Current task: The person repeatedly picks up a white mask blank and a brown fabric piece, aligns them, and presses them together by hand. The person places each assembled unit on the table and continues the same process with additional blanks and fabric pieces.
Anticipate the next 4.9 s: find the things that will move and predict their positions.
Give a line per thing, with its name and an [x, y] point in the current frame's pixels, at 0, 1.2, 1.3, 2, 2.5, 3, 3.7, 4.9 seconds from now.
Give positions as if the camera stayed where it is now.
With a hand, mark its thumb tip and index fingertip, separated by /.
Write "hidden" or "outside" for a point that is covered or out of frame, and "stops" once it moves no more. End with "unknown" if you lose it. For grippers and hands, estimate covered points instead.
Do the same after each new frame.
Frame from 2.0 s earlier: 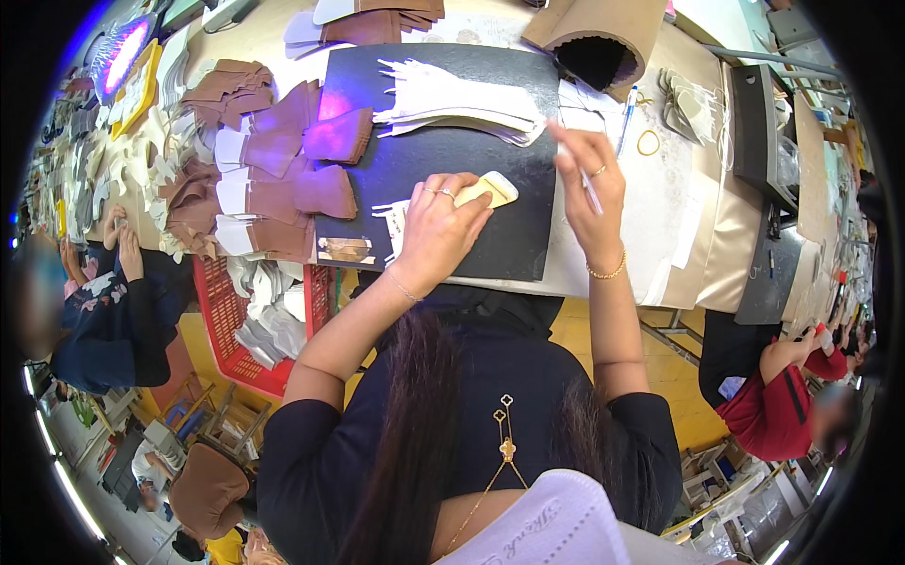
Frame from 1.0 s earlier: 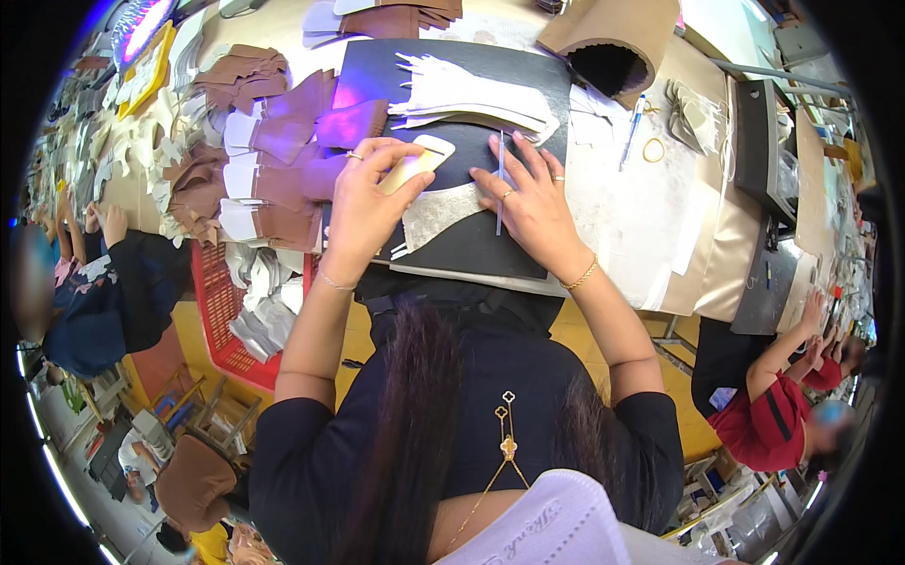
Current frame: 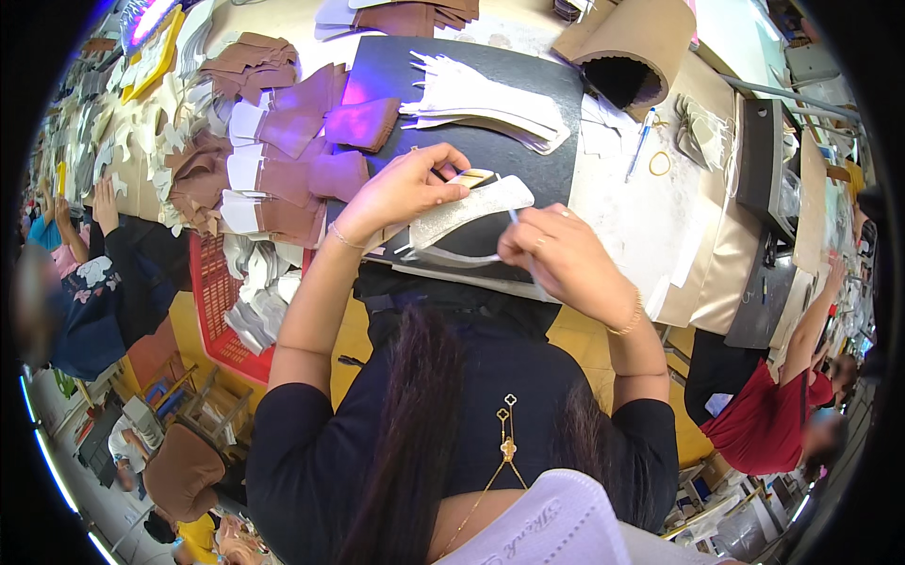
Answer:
yellow card template: [467, 179] [495, 196] [497, 196] [492, 189] [433, 161] [473, 185] [494, 193] [496, 195]
thin silver marking pen: [526, 251] [608, 207] [572, 222] [551, 209] [494, 184] [515, 238] [572, 88] [568, 228]
white fringed blank: [470, 209] [399, 206] [399, 206] [399, 206] [442, 217] [460, 271] [485, 96] [487, 97]
white fringed blank: hidden hidden hidden hidden hidden [473, 210] [402, 209] [402, 209]
left hand: [465, 192]/[463, 174] [502, 215]/[503, 202] [500, 217]/[504, 202] [491, 206]/[492, 188] [438, 179]/[437, 154] [470, 203]/[471, 183] [499, 215]/[503, 200] [502, 218]/[508, 202]
right hand: [517, 258]/[519, 254] [568, 176]/[562, 161] [540, 204]/[537, 199] [529, 211]/[526, 194] [485, 209]/[484, 196] [499, 257]/[508, 251] [530, 99]/[545, 75] [536, 211]/[535, 199]

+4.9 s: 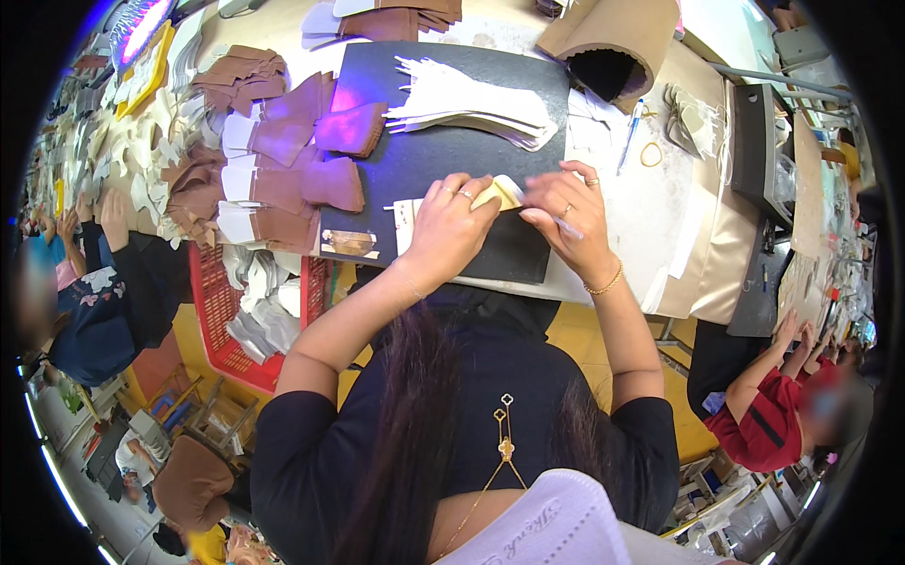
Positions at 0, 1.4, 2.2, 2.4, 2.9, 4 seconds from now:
yellow card template: [488, 195] [472, 226] [472, 226] [472, 226] [472, 226] [585, 165]
thin silver marking pen: [560, 223] [513, 73] [703, 273] [728, 322] [725, 341] hidden
stack of white fringed blanks: [472, 103] [475, 99] [647, 167] [641, 228] [672, 252] [656, 241]
curved cardboard roll form: [611, 42] [611, 42] [611, 42] [611, 42] [611, 42] [631, 38]
left hand: [494, 216]/[499, 200] [428, 105]/[454, 120] [603, 187]/[600, 141] [619, 241]/[646, 210] [641, 249]/[665, 210] [600, 60]/[618, 13]
right hand: [527, 208]/[525, 196] [461, 109]/[495, 96] [689, 224]/[711, 211] [737, 288]/[747, 279] [748, 318]/[740, 288] [617, 179]/[612, 147]

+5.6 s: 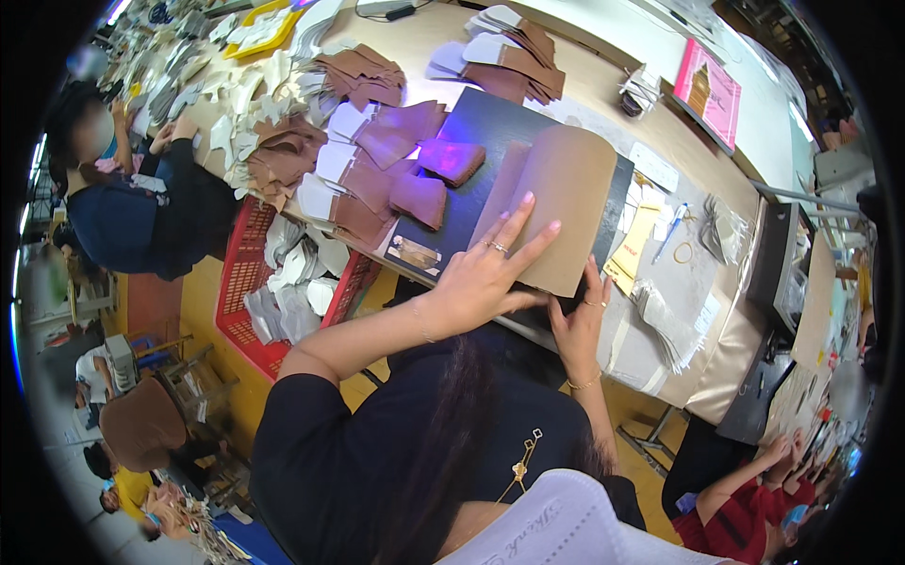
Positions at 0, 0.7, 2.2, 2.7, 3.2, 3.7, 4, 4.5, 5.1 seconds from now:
brown fabric piece with pale tip: hidden hidden [568, 271] [515, 237] [512, 246] [552, 245] [537, 243] [526, 246] [525, 238]
white fringed blank: hidden hidden [678, 355] [561, 261] [556, 262] [551, 265] [538, 266] [521, 262] [517, 252]
left hand: [523, 286]/[552, 223] [339, 120]/[326, 106] [533, 208]/[530, 217] [519, 174]/[529, 227] [523, 181]/[529, 231] [518, 221]/[515, 232] [505, 220]/[504, 232] stops
right hand: [550, 295]/[587, 260] [671, 340]/[681, 323] [692, 321]/[694, 318] [583, 239]/[587, 244] [569, 241]/[579, 245] [581, 257]/[589, 241] [587, 261]/[597, 238] [572, 252]/[607, 210] [520, 298]/[591, 222]

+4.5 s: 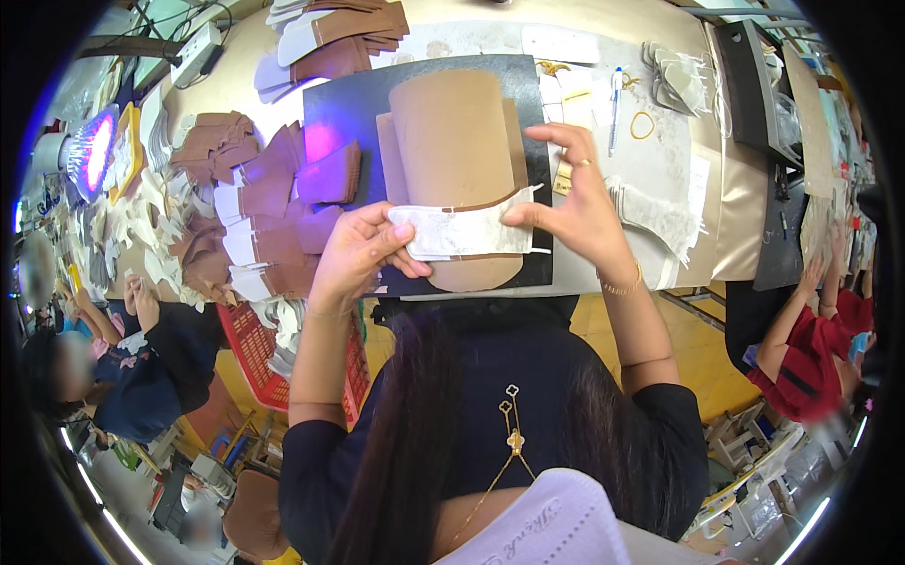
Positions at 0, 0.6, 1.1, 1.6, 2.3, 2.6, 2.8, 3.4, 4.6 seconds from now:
brown fabric piece with pale tip: [460, 209] [453, 204] [485, 227] [420, 92] [432, 96] [432, 96] [432, 96] [432, 96] hidden
white fringed blank: [461, 232] [453, 225] [485, 252] [428, 77] [422, 89] stops
brown fabric piece with pale tip: hidden hidden hidden hidden hidden hidden hidden [267, 160] [451, 224]
white fringed blank: hidden hidden hidden hidden hidden [665, 207] [672, 204] [667, 187] [527, 229]
left hand: [407, 219]/[419, 222] [409, 218]/[414, 220] [439, 246]/[443, 247] [369, 76]/[372, 85] [241, 191]/[222, 197] [248, 191]/[222, 193] [247, 192]/[220, 194] [247, 191]/[241, 189] [400, 190]/[448, 225]
right hand: [495, 219]/[514, 144] [463, 297]/[498, 177] [500, 277]/[553, 208] [646, 218]/[655, 189] [662, 216]/[669, 213] [672, 212]/[678, 209] [679, 211]/[684, 209] [664, 209]/[671, 187] [548, 238]/[551, 228]

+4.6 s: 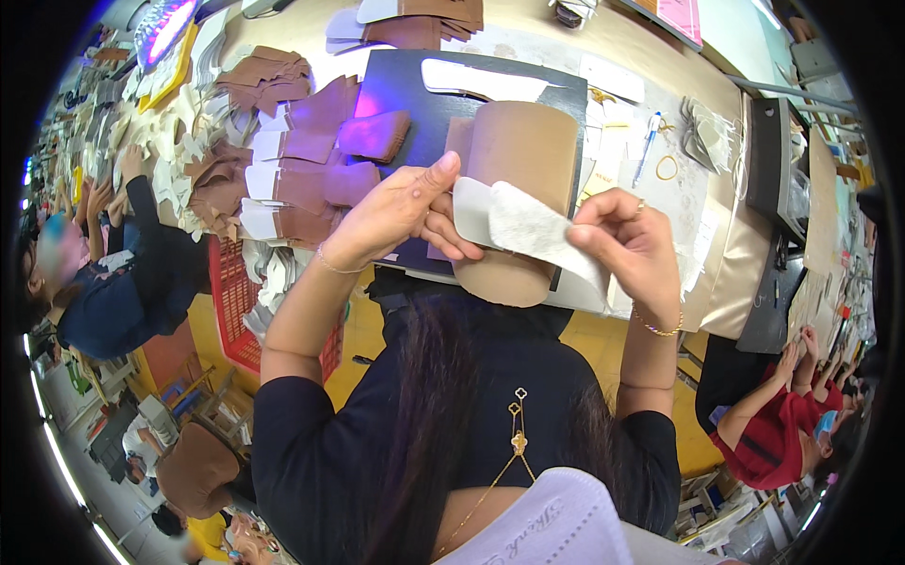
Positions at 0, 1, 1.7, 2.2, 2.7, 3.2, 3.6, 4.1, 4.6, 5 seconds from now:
brown fabric piece with pale tip: [475, 212] [509, 250] [508, 212] [536, 197] [499, 194] [453, 93] [471, 93] [471, 93] hidden hidden
white fringed blank: [544, 234] [517, 228] [510, 232] [576, 213] [548, 205] [467, 79] stops
brown fabric piece with pale tip: hidden hidden hidden hidden hidden hidden [303, 127] [298, 137] [524, 225] [469, 203]
white fringed blank: hidden hidden hidden hidden hidden hidden hidden [671, 284] [693, 256] [525, 230]
left hand: [453, 152]/[480, 205] [481, 205]/[488, 209] [455, 202]/[465, 208] [449, 198]/[462, 197] [436, 172]/[445, 178] [406, 69]/[392, 75] [273, 142]/[257, 152] [270, 126]/[266, 129] [486, 195]/[487, 192] [448, 147]/[483, 200]
right hand: [575, 233]/[579, 226] [540, 236]/[549, 219] [552, 234]/[575, 204] [445, 312]/[439, 215] [603, 245]/[611, 194] [654, 253]/[661, 234] [665, 260]/[667, 251] [675, 261]/[682, 259] [693, 248]/[686, 237] [531, 216]/[543, 217]

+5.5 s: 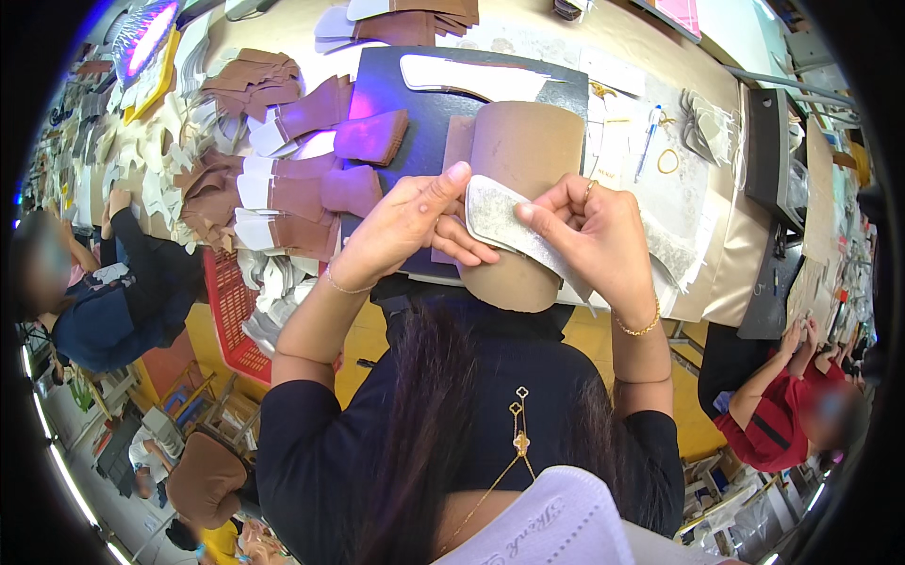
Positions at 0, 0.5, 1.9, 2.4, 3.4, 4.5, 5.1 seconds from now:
brown fabric piece with pale tip: [488, 243] [516, 208] [518, 197] [447, 69] hidden hidden hidden
white fringed blank: [520, 226] [520, 233] [499, 217] [454, 53] [461, 75] stops
white fringed blank: hidden hidden hidden hidden [654, 263] [660, 244] [671, 229]
brown fabric piece with pale tip: hidden hidden hidden hidden [306, 113] [309, 114] [322, 88]
left hand: [462, 160]/[490, 204] [461, 193]/[472, 203] [451, 193]/[462, 200] [391, 43]/[402, 54] [273, 141]/[254, 131] [295, 143]/[282, 136] [325, 83]/[322, 78]
right hand: [523, 213]/[541, 217] [562, 253]/[571, 206] [575, 264]/[576, 185] [660, 252]/[667, 231] [664, 274]/[667, 257] [664, 244]/[669, 243] [677, 237]/[677, 230]

